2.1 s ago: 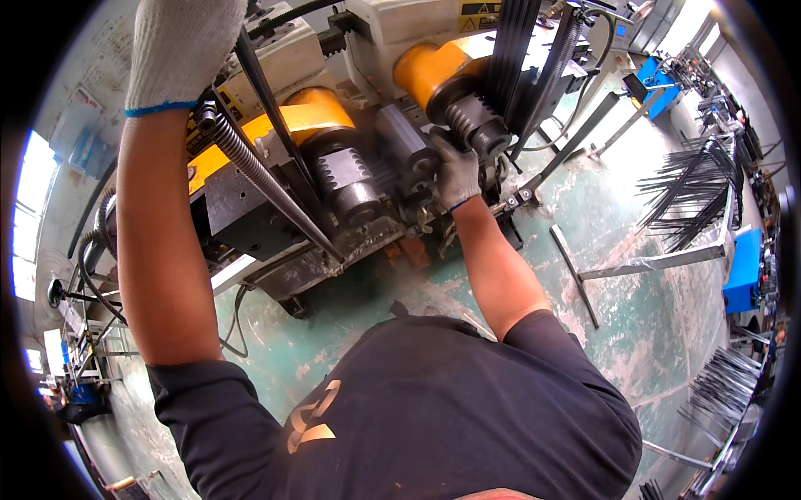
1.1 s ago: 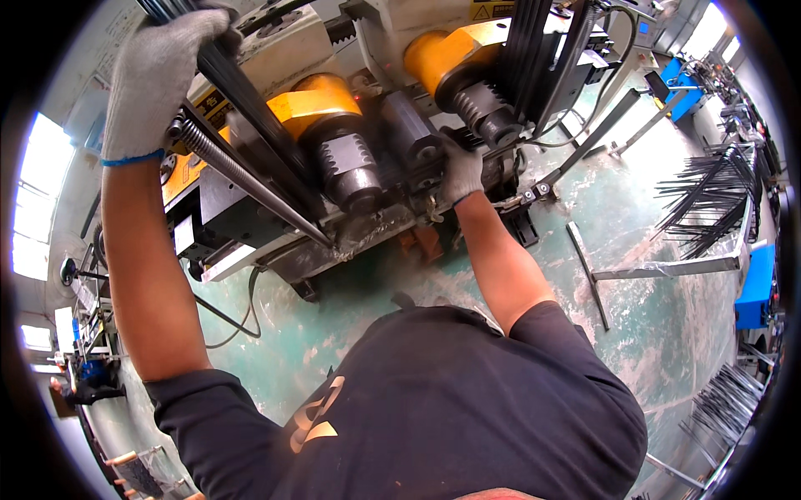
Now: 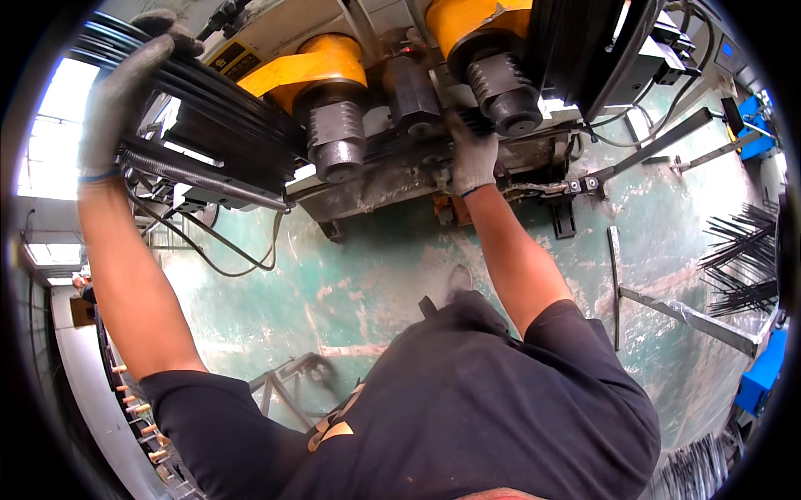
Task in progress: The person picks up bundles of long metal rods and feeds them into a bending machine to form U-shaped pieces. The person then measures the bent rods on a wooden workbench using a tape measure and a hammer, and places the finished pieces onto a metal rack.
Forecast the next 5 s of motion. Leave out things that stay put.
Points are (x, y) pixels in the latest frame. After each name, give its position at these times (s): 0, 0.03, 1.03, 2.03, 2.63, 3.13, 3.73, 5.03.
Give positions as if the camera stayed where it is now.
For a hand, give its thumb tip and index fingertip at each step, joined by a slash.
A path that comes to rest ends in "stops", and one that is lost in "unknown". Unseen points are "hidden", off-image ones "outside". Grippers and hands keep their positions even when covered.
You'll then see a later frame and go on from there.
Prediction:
bundle of black metal rods: (413, 145) (415, 146) (704, 387) hidden hidden hidden hidden hidden
bundle of black metal rods: hidden hidden hidden hidden hidden hidden (200, 441) (263, 411)
left hand: (153, 53)/(174, 40) (154, 56)/(175, 39) (461, 322)/(476, 310) (592, 358)/(589, 350) (414, 453)/(411, 447) (380, 463)/(379, 459) (344, 465)/(343, 459) (346, 442)/(346, 432)
right hand: (451, 114)/(454, 107) (452, 113)/(454, 106) (720, 355)/(714, 354) (696, 302)/(700, 296) (407, 374)/(399, 356) (226, 436)/(208, 421) (219, 422)/(213, 412) (438, 378)/(440, 373)

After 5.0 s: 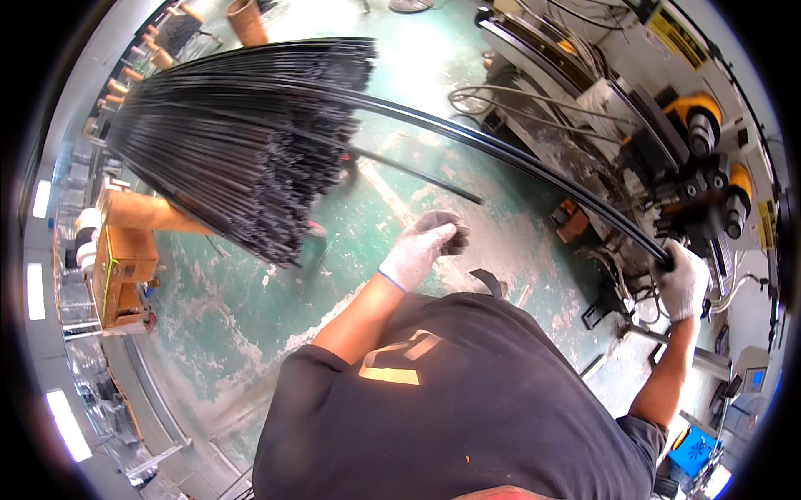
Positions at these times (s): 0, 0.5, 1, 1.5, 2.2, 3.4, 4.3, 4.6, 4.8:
bundle of black metal rods: (394, 110) (520, 203) (586, 226) (653, 174) (668, 156) (659, 145) (644, 116) (606, 97) (591, 101)
left hand: (450, 230)/(458, 223) (552, 200)/(558, 191) (544, 146)/(560, 148) (642, 101)/(648, 110) (556, 12)/(563, 21) (586, 42)/(595, 50) (571, 26)/(582, 38) outside outside
right hand: (657, 261)/(667, 258) (674, 326)/(679, 324) (682, 357)/(683, 354) (686, 264)/(687, 256) (709, 219)/(705, 221) (698, 224)/(688, 220) (644, 244)/(638, 244) (599, 265)/(592, 265) (573, 253)/(564, 254)

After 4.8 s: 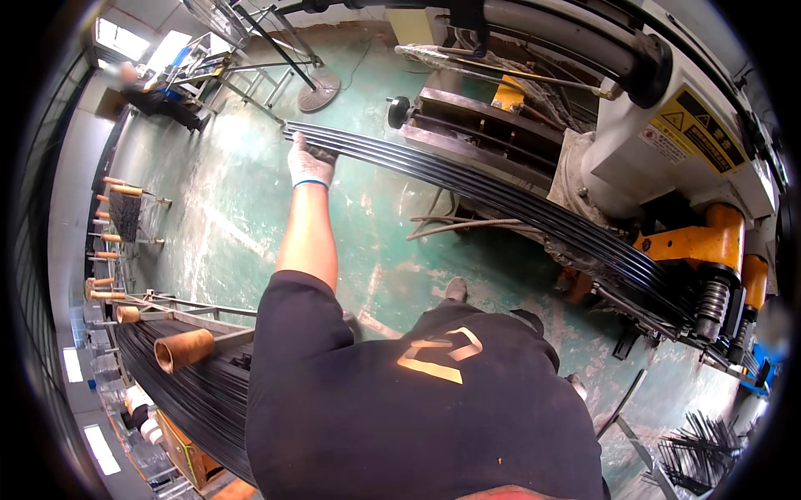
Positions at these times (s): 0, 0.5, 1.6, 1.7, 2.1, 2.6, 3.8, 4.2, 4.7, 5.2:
bundle of black metal rods: (569, 230) (558, 223) (613, 262) (635, 281) (635, 281) (635, 281) (700, 316) (709, 317) (705, 306) (720, 295)
left hand: (294, 134)/(309, 130) (290, 125)/(291, 118) (270, 147)/(291, 141) (295, 162)/(314, 161) (468, 245)/(478, 247) (483, 241)/(493, 246) (527, 76)/(523, 71) unknown
right hand: (579, 372)/(570, 377) (579, 350)/(572, 353) (576, 341)/(570, 349) (581, 337)/(575, 345) (607, 334)/(604, 339) (585, 363)/(581, 369) (715, 318)/(711, 310) (720, 303)/(717, 296) (718, 303)/(721, 296) (721, 305)/(725, 296)

